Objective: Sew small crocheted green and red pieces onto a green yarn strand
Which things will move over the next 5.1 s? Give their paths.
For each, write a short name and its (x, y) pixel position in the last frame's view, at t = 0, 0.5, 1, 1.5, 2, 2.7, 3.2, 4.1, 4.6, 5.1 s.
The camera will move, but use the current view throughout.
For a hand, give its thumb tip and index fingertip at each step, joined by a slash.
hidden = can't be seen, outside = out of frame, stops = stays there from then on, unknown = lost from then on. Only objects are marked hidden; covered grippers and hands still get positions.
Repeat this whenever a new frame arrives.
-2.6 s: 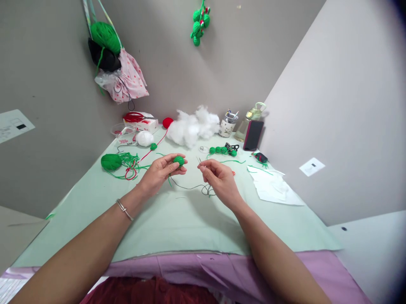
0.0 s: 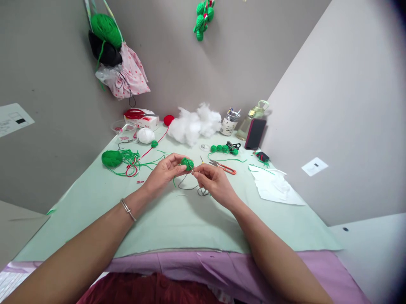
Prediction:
small green crocheted ball: (188, 165) (187, 164) (187, 163) (186, 164) (186, 163) (186, 164) (187, 165) (189, 168) (189, 175) (183, 168)
sewing needle with black thread: (192, 171) (192, 170) (191, 171) (191, 170) (191, 170) (191, 171) (192, 171) (193, 175) (212, 158) (288, 147)
left hand: (188, 165)/(190, 161) (187, 164)/(188, 161) (186, 164)/(187, 160) (186, 164)/(187, 160) (186, 164)/(186, 160) (187, 165)/(187, 161) (188, 166)/(188, 163) (192, 172)/(189, 166) (193, 177)/(192, 171) (186, 169)/(185, 165)
right hand: (195, 173)/(193, 177) (198, 174)/(191, 172) (198, 174)/(191, 173) (198, 175)/(191, 174) (199, 174)/(191, 174) (198, 174)/(191, 175) (197, 174)/(191, 175) (196, 174)/(198, 171) (216, 157)/(215, 162) (286, 142)/(286, 147)

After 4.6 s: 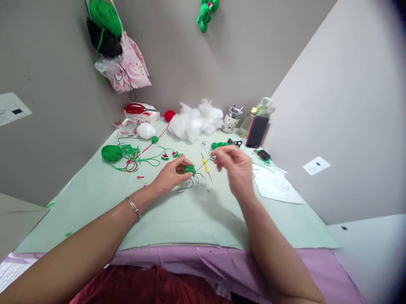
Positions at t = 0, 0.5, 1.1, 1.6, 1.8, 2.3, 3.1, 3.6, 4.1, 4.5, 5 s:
small green crocheted ball: (190, 171) (184, 164) (186, 166) (187, 168) (189, 165) (190, 166) (190, 167) (192, 169) (193, 166) (188, 173) (187, 159)
sewing needle with black thread: (213, 155) (291, 145) (215, 152) (270, 142) (231, 151) (199, 165) (198, 165) (197, 165) (200, 164) (197, 169) (206, 159)
left hand: (193, 174)/(192, 168) (187, 165)/(186, 161) (189, 167)/(189, 163) (189, 169)/(192, 165) (187, 167)/(194, 159) (191, 170)/(195, 162) (190, 172)/(195, 162) (192, 173)/(195, 164) (193, 171)/(194, 160) (182, 152)/(184, 155) (186, 159)/(188, 165)
right hand: (217, 154)/(216, 159) (289, 140)/(289, 145) (217, 152)/(216, 155) (274, 139)/(273, 142) (235, 152)/(228, 140) (206, 165)/(201, 167) (204, 166)/(199, 169) (201, 167)/(198, 170) (203, 164)/(202, 168) (200, 170)/(198, 172) (208, 161)/(202, 155)

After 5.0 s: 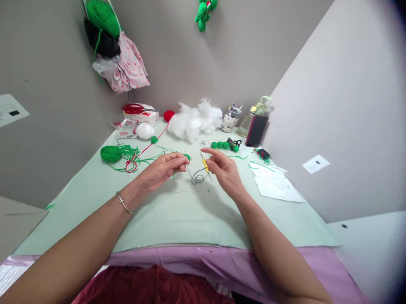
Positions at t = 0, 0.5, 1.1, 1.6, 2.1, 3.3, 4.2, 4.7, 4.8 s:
small green crocheted ball: (187, 159) (192, 177) (197, 167) (190, 161) (192, 165) (192, 165) (192, 169) (190, 165) (190, 164)
sewing needle with black thread: (206, 159) (193, 169) (202, 163) (210, 158) (202, 157) (198, 161) (200, 162) (198, 165) (197, 165)
left hand: (186, 158)/(187, 165) (187, 162)/(193, 161) (194, 168)/(197, 169) (189, 162)/(195, 155) (190, 171)/(196, 160) (192, 165)/(193, 161) (194, 172)/(195, 166) (191, 168)/(193, 161) (191, 168)/(193, 160)
right hand: (208, 161)/(201, 154) (188, 183)/(187, 178) (192, 172)/(195, 166) (215, 159)/(211, 144) (209, 161)/(202, 160) (201, 166)/(198, 163) (203, 164)/(201, 167) (202, 167)/(199, 168) (202, 167)/(199, 170)

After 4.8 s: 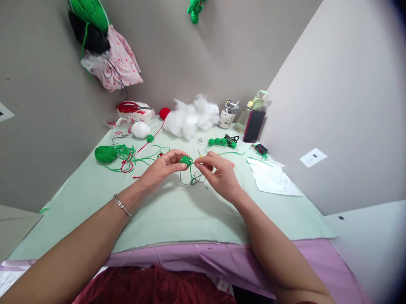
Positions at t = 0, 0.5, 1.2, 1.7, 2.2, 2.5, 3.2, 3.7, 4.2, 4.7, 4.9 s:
small green crocheted ball: (186, 161) (186, 161) (190, 168) (188, 164) (188, 163) (190, 168) (189, 174) (185, 168) (171, 156) (172, 155) (179, 161)
sewing needle with black thread: (193, 162) (195, 163) (196, 166) (196, 163) (200, 158) (196, 165) (200, 161) (190, 167) (226, 147) (230, 138) (189, 169)
left hand: (187, 165)/(189, 158) (187, 166)/(190, 157) (189, 171)/(195, 162) (189, 169)/(194, 160) (189, 167)/(193, 159) (192, 171)/(194, 165) (188, 179)/(198, 164) (193, 173)/(193, 164) (176, 160)/(176, 151) (177, 159)/(178, 149) (182, 164)/(186, 157)
right hand: (199, 165)/(196, 167) (200, 164)/(198, 169) (197, 168)/(197, 171) (200, 163)/(197, 165) (203, 157)/(201, 164) (197, 166)/(196, 168) (202, 164)/(199, 166) (192, 167)/(188, 167) (233, 144)/(231, 146) (238, 139)/(234, 138) (189, 164)/(184, 165)

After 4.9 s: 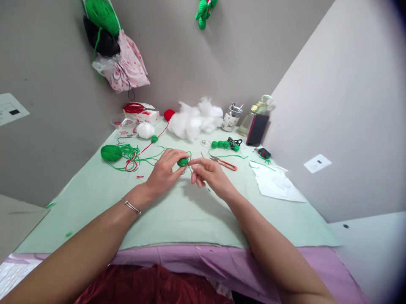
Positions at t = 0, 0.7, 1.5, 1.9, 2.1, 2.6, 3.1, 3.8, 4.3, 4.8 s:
small green crocheted ball: (183, 162) (167, 150) (183, 164) (184, 161) (189, 162) (189, 162) (186, 157) (188, 158) (189, 161) (189, 163)
sewing needle with black thread: (192, 171) (224, 188) (190, 172) (199, 166) (201, 163) (195, 169) (188, 175) (191, 168) stops
left hand: (186, 166)/(190, 159) (173, 154)/(172, 146) (189, 169)/(186, 162) (192, 169)/(193, 157) (192, 170)/(196, 159) (193, 169)/(194, 156) (187, 159)/(188, 151) (188, 161)/(188, 154) (189, 161)/(189, 157) (192, 165)/(188, 159)
right hand: (193, 166)/(187, 166) (219, 189)/(218, 194) (190, 175)/(194, 178) (201, 165)/(203, 169) (204, 162)/(205, 167) (197, 168)/(197, 174) (192, 179)/(188, 183) (194, 169)/(193, 174) (194, 169)/(193, 173) (192, 169)/(195, 170)

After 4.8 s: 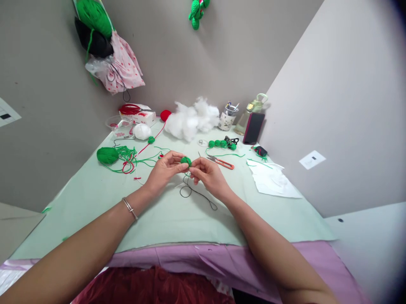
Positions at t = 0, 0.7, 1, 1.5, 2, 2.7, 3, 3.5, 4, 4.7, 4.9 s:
small green crocheted ball: (186, 163) (181, 163) (164, 150) (182, 159) (184, 166) (194, 181) (193, 178) (184, 160) stops
sewing needle with black thread: (190, 170) (230, 145) (285, 146) (188, 165) (234, 141) (231, 145) (236, 142) (225, 145) (194, 164) (192, 166) (191, 167)
left hand: (188, 165)/(185, 159) (186, 168)/(183, 159) (170, 155)/(166, 147) (185, 164)/(184, 156) (187, 170)/(189, 161) (196, 183)/(199, 179) (196, 182)/(199, 176) (185, 167)/(187, 155) stops
right hand: (189, 168)/(192, 170) (235, 139)/(234, 144) (295, 135)/(295, 146) (187, 168)/(185, 171) (241, 140)/(238, 144) (234, 141)/(238, 146) (240, 138)/(241, 147) (226, 146)/(224, 142) (197, 166)/(195, 169) (197, 169)/(193, 173) (193, 168)/(191, 171)

